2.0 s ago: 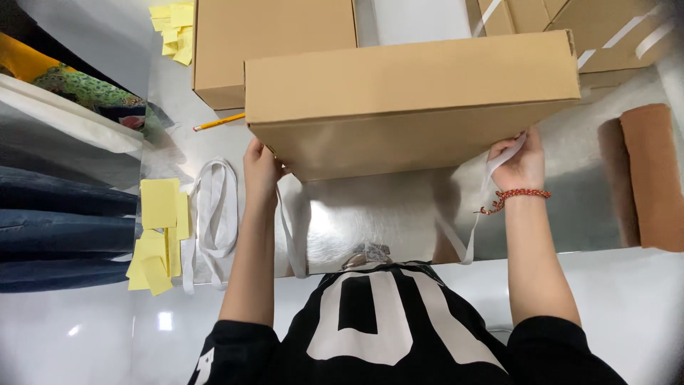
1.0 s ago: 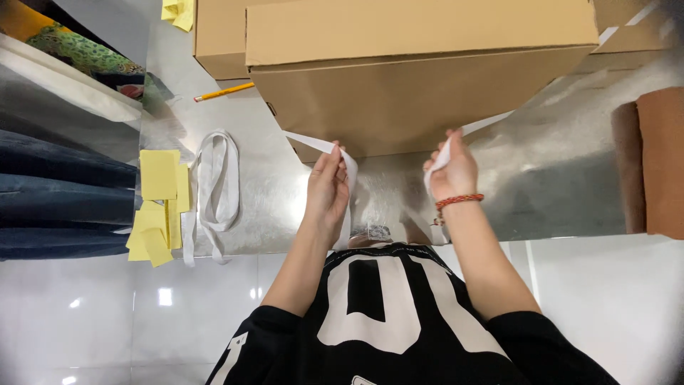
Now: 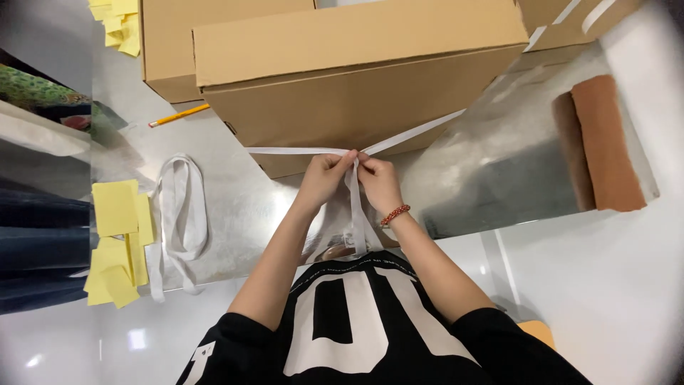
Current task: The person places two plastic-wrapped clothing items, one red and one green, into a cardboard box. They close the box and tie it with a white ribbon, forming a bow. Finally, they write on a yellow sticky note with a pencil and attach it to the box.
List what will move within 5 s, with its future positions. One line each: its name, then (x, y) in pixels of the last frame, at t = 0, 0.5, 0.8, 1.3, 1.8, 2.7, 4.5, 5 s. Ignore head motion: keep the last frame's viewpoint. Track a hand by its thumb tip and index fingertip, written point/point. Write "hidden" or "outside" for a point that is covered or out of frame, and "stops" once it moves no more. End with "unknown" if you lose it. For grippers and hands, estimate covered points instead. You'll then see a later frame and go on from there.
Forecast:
left hand: (355, 152)/(350, 176) (359, 150)/(359, 170) (365, 143)/(367, 163) (361, 153)/(366, 167) (359, 180)/(359, 163) (352, 182)/(357, 183) outside (364, 156)/(341, 140)
right hand: (356, 168)/(352, 161) (354, 160)/(352, 162) (362, 157)/(361, 162) (366, 171)/(375, 171) (372, 166)/(375, 165) (366, 160)/(372, 161) (362, 159)/(362, 160) (359, 157)/(364, 156)

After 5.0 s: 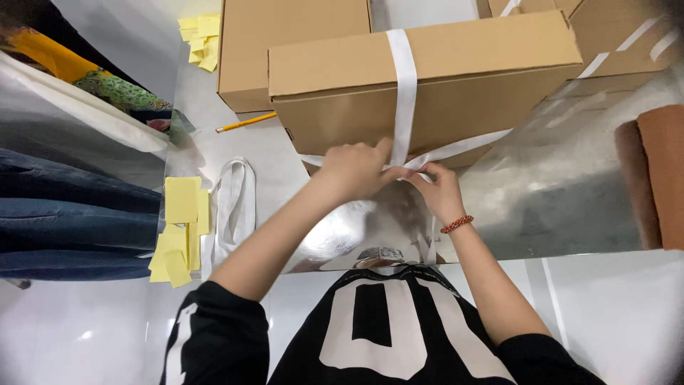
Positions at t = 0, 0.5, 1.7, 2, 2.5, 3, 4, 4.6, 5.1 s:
brown cardboard box: (417, 94) (417, 94) (417, 94) (417, 94) (415, 100) (417, 119) (380, 181) (438, 177) (443, 167)
white ribbon: (402, 165) (399, 165) (401, 153) (397, 146) (399, 151) (395, 163) (460, 114) (429, 157) (438, 162)
left hand: (409, 170)/(387, 155) (422, 139)/(421, 120) (422, 50)/(400, 54) (403, 45)/(394, 47) (441, 77)/(421, 47) (426, 141)/(427, 62) (330, 217)/(368, 121) (419, 228)/(447, 225) (429, 237)/(436, 227)
right hand: (402, 173)/(407, 172) (410, 169)/(411, 173) (398, 172)/(393, 175) (387, 164)/(382, 179) (383, 167)/(376, 173) (379, 179)/(373, 183) (469, 78)/(455, 74) (500, 60)/(489, 43) (439, 230)/(430, 218)

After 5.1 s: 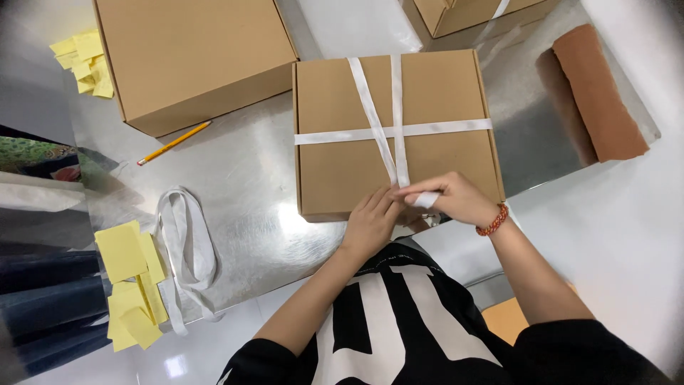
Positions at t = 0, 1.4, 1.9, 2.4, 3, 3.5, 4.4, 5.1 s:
left hand: (400, 208)/(403, 197) (389, 179)/(392, 175) (395, 185)/(400, 168) (396, 184)/(393, 172) (389, 179)/(396, 172) (387, 174)/(389, 164) (382, 176)/(389, 165) (398, 162)/(393, 152)
right hand: (407, 201)/(396, 192) outside (408, 148)/(414, 152) (404, 168)/(407, 164) (445, 113)/(439, 112) (427, 62)/(430, 68) (412, 54)/(417, 62) (399, 94)/(406, 101)

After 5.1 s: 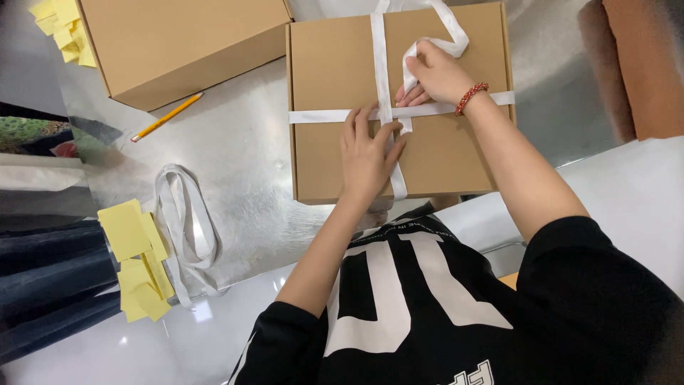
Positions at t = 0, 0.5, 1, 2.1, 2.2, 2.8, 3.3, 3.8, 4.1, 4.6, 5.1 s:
white ribbon: (388, 113) (394, 109) (404, 112) (411, 129) (410, 126) (397, 127) (406, 123) (408, 135) (406, 132) stops
left hand: (403, 139)/(397, 128) (401, 133)/(395, 134) (399, 171)/(386, 147) (409, 166)/(390, 140) (408, 152)/(391, 139) (395, 152)/(396, 171) (405, 156)/(404, 170) (370, 148)/(371, 171) (371, 139)/(374, 148) (395, 115)/(389, 102) (406, 76)/(386, 31)
right hand: (408, 58)/(415, 67) (425, 100)/(411, 77) (427, 185)/(421, 192) (431, 219)/(424, 210) (439, 194)/(430, 187) (405, 132)/(392, 130) (423, 169)/(417, 150) (404, 169)/(385, 165) (406, 157)/(389, 155) (401, 136)/(391, 135) (410, 47)/(418, 69)

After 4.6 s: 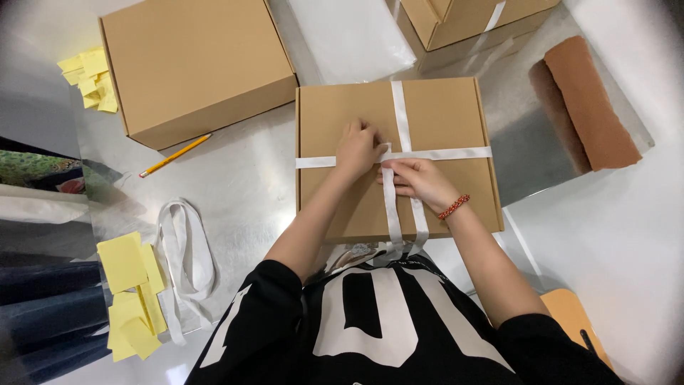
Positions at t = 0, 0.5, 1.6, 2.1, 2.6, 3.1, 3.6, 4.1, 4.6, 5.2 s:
white ribbon: (393, 156) (393, 158) (392, 157) (403, 155) (401, 157) (393, 157) (395, 158) (392, 185) (397, 175) (394, 191)
left hand: (384, 150)/(378, 139) (393, 113)/(375, 79) (428, 199)/(397, 172) (418, 192)/(402, 198) (396, 177)/(395, 185) (369, 166)/(358, 155) (390, 175)/(383, 175) (373, 187)/(372, 195) (403, 143)/(396, 156) (395, 181)/(399, 185)
right hand: (391, 164)/(382, 165) (395, 91)/(402, 108) (389, 82)/(385, 90) (450, 83)/(450, 93) (416, 137)/(415, 134) (412, 145)/(411, 137) (429, 142)/(425, 144) (431, 203)/(428, 211) (420, 149)/(419, 167) (407, 188)/(400, 195)

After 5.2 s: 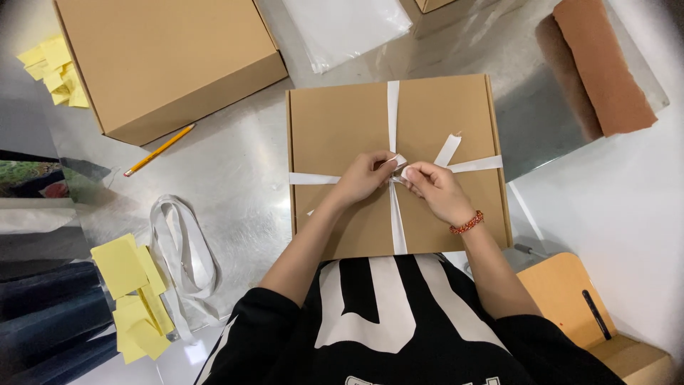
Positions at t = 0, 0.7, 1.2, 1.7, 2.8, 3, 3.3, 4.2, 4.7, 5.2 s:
white ribbon: (395, 173) (400, 169) (399, 169) (399, 166) (408, 179) (414, 174) (411, 171) (407, 169) stops
left hand: (396, 162)/(400, 166) (399, 166)/(394, 156) (402, 173)/(408, 161) (409, 169)/(411, 155) (406, 185)/(406, 178) (405, 180)/(408, 181) (401, 173)/(398, 180) (403, 173)/(401, 178) (402, 172)/(399, 177) (396, 171)/(389, 158)
right hand: (409, 169)/(401, 178) (406, 172)/(397, 164) (404, 173)/(395, 162) (400, 177)/(391, 161) (422, 164)/(426, 135) (425, 161)/(426, 132) (419, 166)/(416, 148) (411, 164)/(411, 153) (414, 171)/(412, 155) (431, 166)/(430, 151)

